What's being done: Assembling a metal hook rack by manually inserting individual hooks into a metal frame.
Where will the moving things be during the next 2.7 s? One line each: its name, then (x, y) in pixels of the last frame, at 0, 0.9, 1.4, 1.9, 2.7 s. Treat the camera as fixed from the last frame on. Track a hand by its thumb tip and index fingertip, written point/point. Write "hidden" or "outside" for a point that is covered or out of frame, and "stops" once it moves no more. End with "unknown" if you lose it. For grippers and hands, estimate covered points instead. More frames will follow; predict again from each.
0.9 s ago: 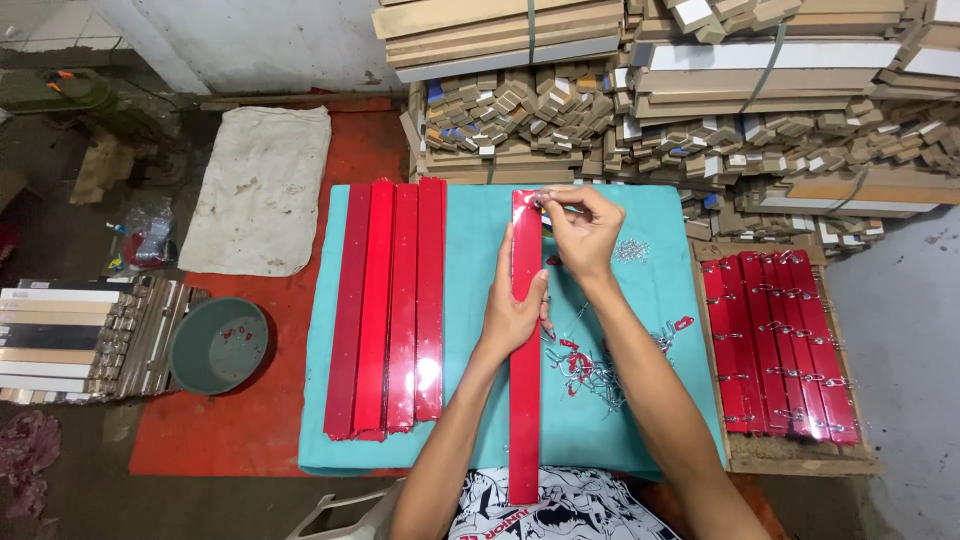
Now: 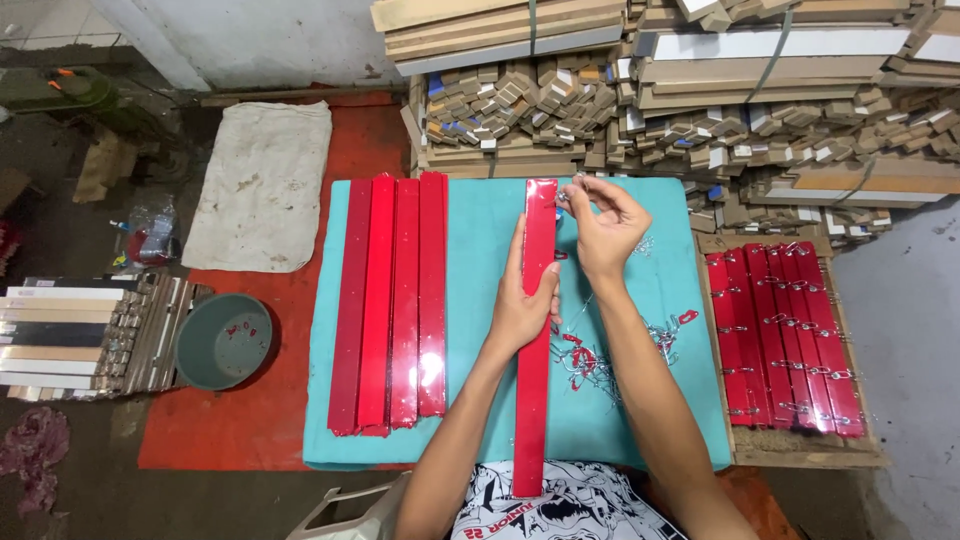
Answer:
small silver metal hook: (566, 193) (552, 188) (539, 188) (540, 189) hidden
right hand: (571, 185)/(581, 182) (544, 192)/(559, 191) (532, 189)/(546, 191) (537, 190)/(545, 186) (546, 200)/(539, 199)

